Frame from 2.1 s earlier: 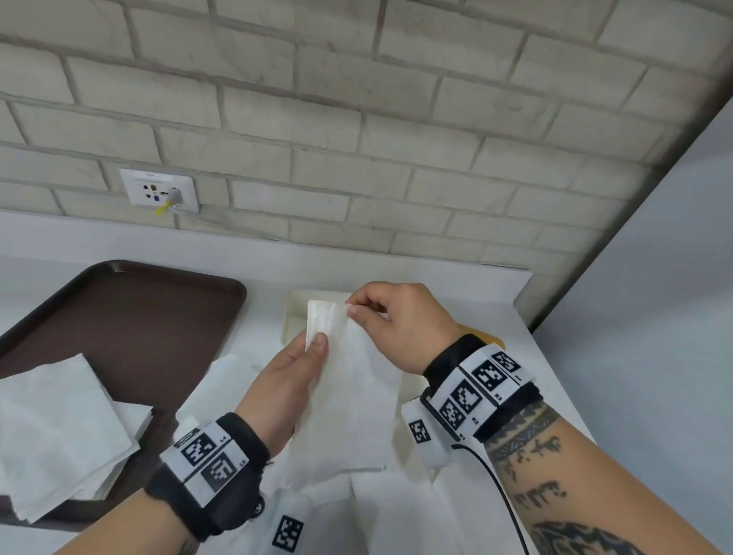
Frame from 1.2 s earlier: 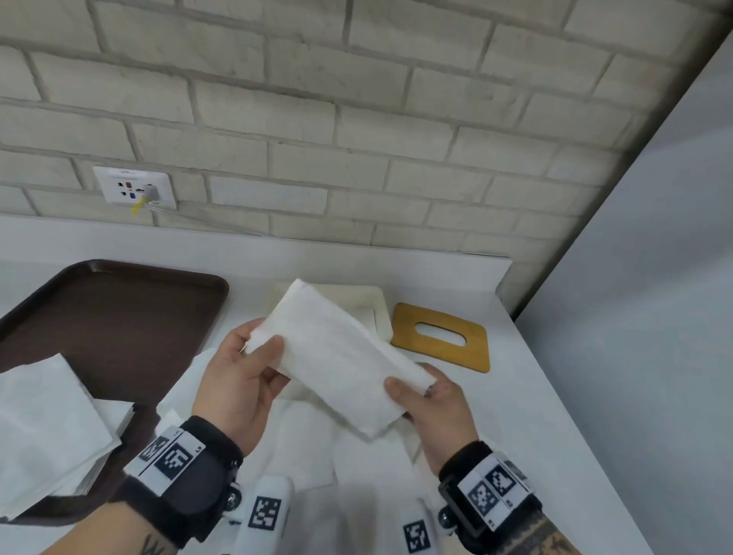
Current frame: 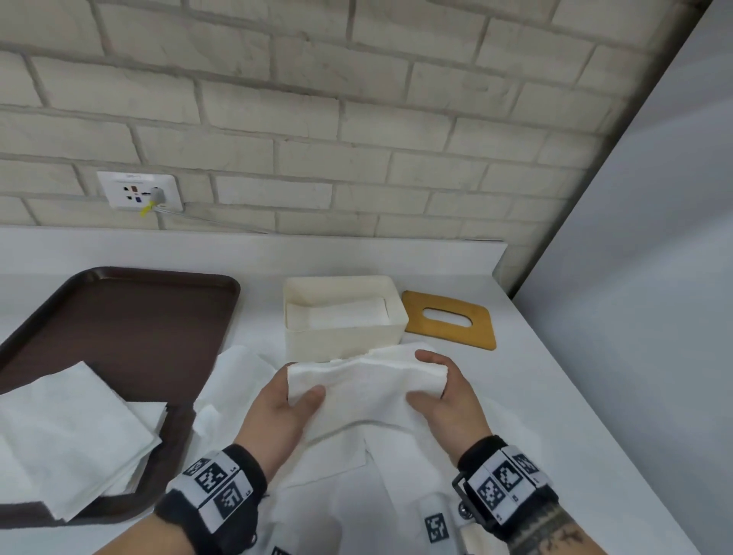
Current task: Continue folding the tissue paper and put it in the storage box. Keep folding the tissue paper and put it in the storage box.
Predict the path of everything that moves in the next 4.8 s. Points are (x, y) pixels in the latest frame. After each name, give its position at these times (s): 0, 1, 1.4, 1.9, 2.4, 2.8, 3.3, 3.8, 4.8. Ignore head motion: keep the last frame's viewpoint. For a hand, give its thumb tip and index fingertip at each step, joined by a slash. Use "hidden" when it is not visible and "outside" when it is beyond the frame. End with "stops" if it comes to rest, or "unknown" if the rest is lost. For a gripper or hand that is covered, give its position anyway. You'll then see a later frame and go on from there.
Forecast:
stack of folded white tissues: (364, 392) (335, 295) (332, 316) (324, 319) (344, 315) stops
stack of folded white tissues: hidden hidden hidden hidden (322, 407) (324, 403) (324, 401) (332, 411) (314, 422)
left hand: (317, 384)/(321, 374) (313, 432)/(313, 404) (309, 450)/(313, 412) (311, 420)/(304, 395) (306, 390)/(307, 396) (290, 368)/(287, 350) (304, 369)/(311, 376) (317, 373)/(336, 376) (294, 376)/(309, 378)
right hand: (412, 397)/(419, 356) (344, 274)/(339, 263) (337, 309)/(344, 298) (329, 313)/(348, 321) (336, 368)/(323, 349) (366, 390)/(361, 394) (350, 395)/(348, 388) (347, 394)/(352, 408) (410, 394)/(412, 398)

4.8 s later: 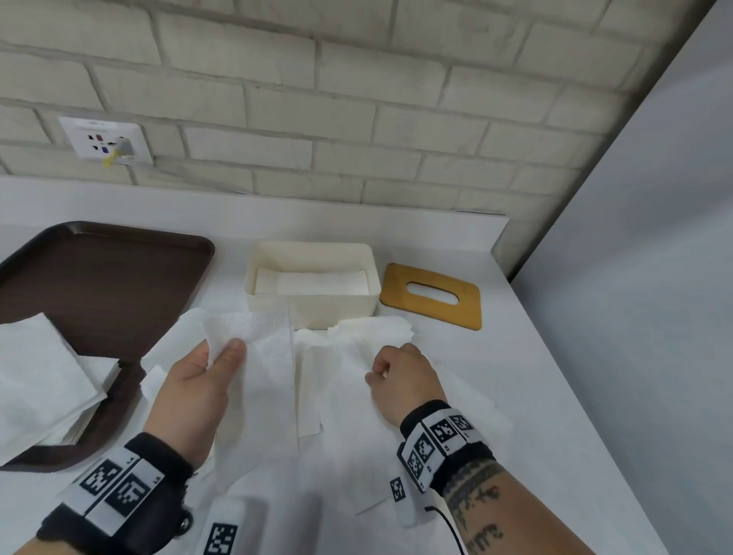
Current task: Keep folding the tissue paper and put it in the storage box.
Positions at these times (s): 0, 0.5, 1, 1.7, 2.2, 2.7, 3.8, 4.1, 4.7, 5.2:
stack of folded white tissues: (254, 389) (251, 387) (302, 356) (303, 368) (306, 327) (320, 374) (139, 332) (124, 328) (139, 328) (122, 337)
folded white tissue: (355, 412) (364, 385) hidden hidden hidden hidden hidden hidden hidden hidden
left hand: (236, 340)/(254, 343) (234, 336)/(252, 339) (259, 297)/(295, 296) (281, 307)/(306, 306) (251, 327)/(249, 305) (280, 374)/(274, 345) (115, 295)/(129, 299) (96, 293)/(114, 295) (113, 293)/(129, 297) (94, 298)/(109, 301)
right hand: (372, 369)/(374, 372) (390, 338)/(401, 350) (349, 299)/(358, 266) (322, 311)/(319, 305) (363, 352)/(367, 343) (358, 370)/(370, 338) (278, 370)/(276, 357) (273, 366)/(266, 360) (259, 388)/(257, 367) (264, 359)/(257, 351)

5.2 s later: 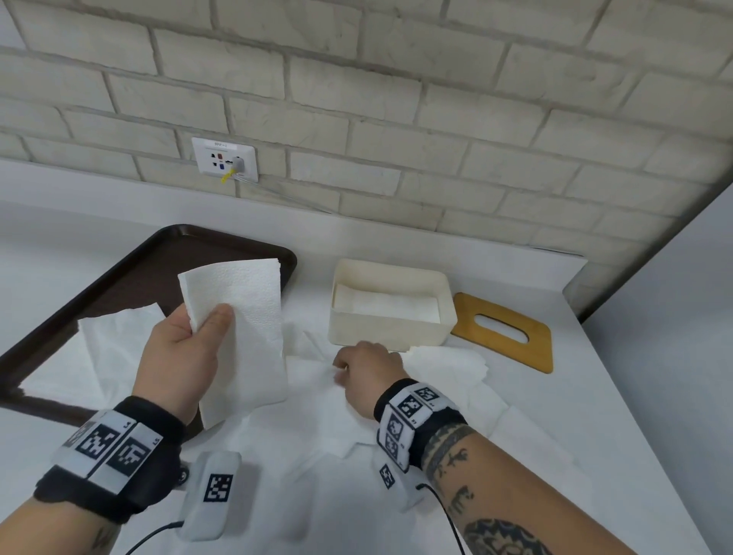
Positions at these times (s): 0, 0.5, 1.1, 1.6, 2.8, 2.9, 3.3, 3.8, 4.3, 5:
stack of folded white tissues: (240, 338) (331, 362) (403, 384) (392, 389) (327, 379) (328, 380) (344, 378) (398, 374) (386, 391) (391, 395)
folded white tissue: (321, 406) (462, 395) hidden hidden hidden hidden hidden hidden hidden hidden
folded white tissue: hidden hidden hidden hidden (430, 433) (429, 433) (450, 404) hidden hidden hidden
left hand: (225, 301)/(234, 304) (313, 324)/(326, 311) (368, 331)/(396, 338) (367, 334)/(388, 338) (312, 332)/(321, 324) (315, 334)/(324, 329) (329, 330)/(340, 328) (358, 329)/(376, 326) (334, 318)/(380, 333) (351, 334)/(389, 345)
right hand: (344, 373)/(337, 364) (454, 353)/(444, 341) (441, 379)/(439, 353) (425, 378)/(421, 348) (451, 411)/(467, 399) (451, 411)/(464, 409) (474, 374)/(480, 376) (455, 351)/(446, 349) (419, 364)/(410, 370) (435, 349)/(430, 348)

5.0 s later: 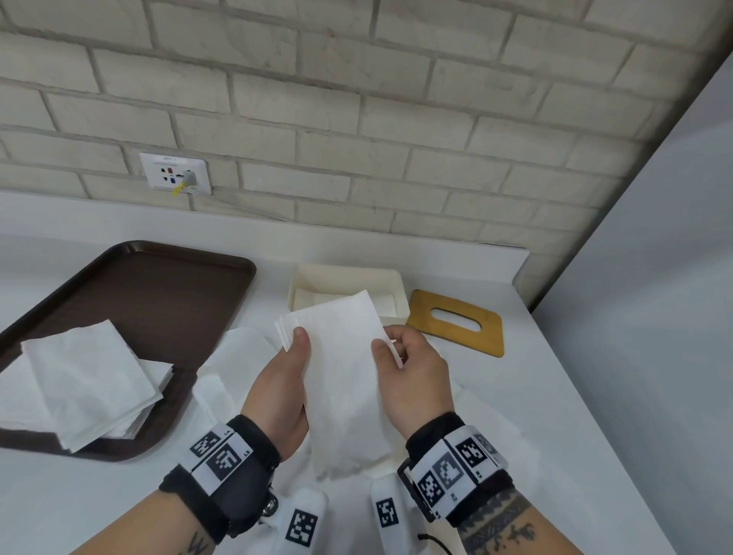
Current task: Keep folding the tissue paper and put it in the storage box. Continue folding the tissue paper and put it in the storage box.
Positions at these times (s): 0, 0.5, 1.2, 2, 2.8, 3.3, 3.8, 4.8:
stack of folded white tissues: (342, 383) (337, 378) (335, 385) (346, 384) (319, 317) (319, 322) (347, 275) (332, 302)
left hand: (301, 328)/(340, 337) (311, 335)/(333, 331) (291, 394)/(288, 356) (301, 393)/(303, 384) (300, 318)/(269, 288) (296, 324)/(299, 324) (262, 390)/(263, 359) (257, 441)/(287, 387)
right hand: (381, 336)/(377, 336) (356, 356)/(382, 337) (372, 383)/(381, 357) (382, 395)/(385, 370) (340, 316)/(343, 309) (331, 306)/(331, 305) (355, 259)/(359, 240) (354, 297)/(370, 300)

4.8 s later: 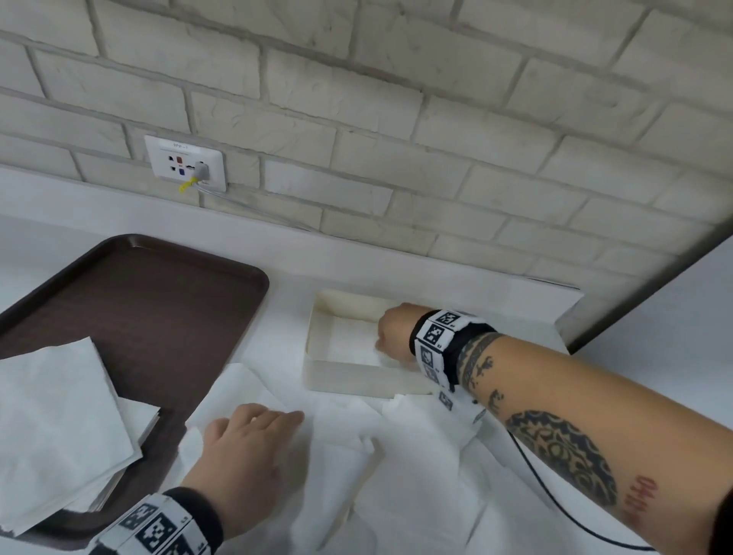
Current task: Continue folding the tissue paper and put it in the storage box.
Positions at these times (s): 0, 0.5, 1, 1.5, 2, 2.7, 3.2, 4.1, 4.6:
stack of folded white tissues: (357, 343) (354, 341) (389, 335) stops
stack of folded white tissues: hidden hidden (346, 456) (334, 461) (181, 409) (275, 444) (335, 474) (319, 449) (258, 381)
folded white tissue: hidden hidden hidden hidden (296, 494) (366, 437) hidden hidden hidden
left hand: (253, 525)/(294, 447) (293, 426)/(290, 434) (351, 403)/(359, 386) (327, 426)/(339, 429) (152, 392)/(184, 376) (256, 415)/(285, 403) (298, 415)/(342, 419) (280, 390)/(322, 390) (207, 348)/(258, 344)
right hand: (383, 339)/(401, 345) (375, 333)/(391, 344) (351, 434)/(349, 422) (339, 446)/(338, 430) (304, 482)/(316, 442) (398, 434)/(388, 419) (369, 452)/(361, 434) (333, 457)/(356, 417) (361, 457)/(360, 425)

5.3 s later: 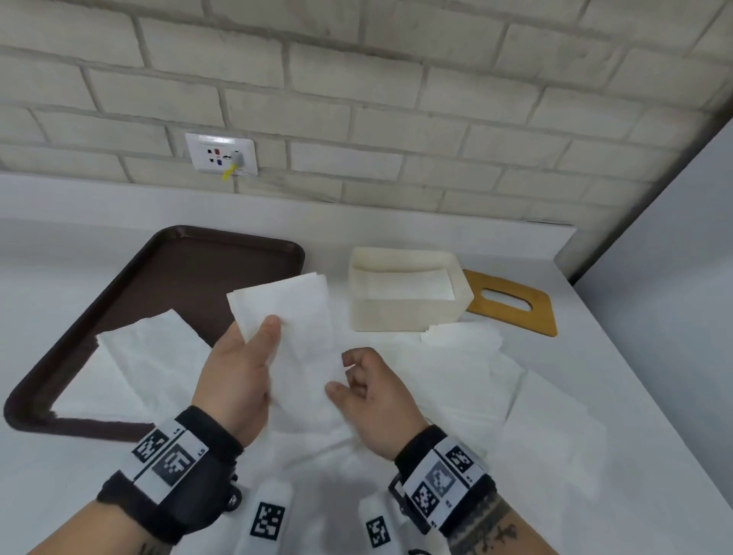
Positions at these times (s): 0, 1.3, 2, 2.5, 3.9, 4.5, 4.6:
stack of folded white tissues: (298, 349) (349, 322) (345, 352) (372, 361) (433, 356) (416, 357) (404, 358)
folded white tissue: hidden (415, 385) (412, 292) hidden hidden hidden hidden
folded white tissue: hidden hidden hidden hidden (527, 439) (537, 425) (535, 424)
left hand: (274, 319)/(290, 310) (326, 285)/(340, 282) (327, 311)/(333, 318) (331, 306)/(368, 319) (416, 315)/(421, 309) (395, 313)/(403, 309) (384, 313)/(391, 310)
right hand: (330, 380)/(338, 362) (423, 347)/(415, 347) (445, 270)/(437, 251) (403, 326)/(397, 312) (539, 392)/(541, 383) (532, 365)/(531, 364) (529, 355)/(522, 352)

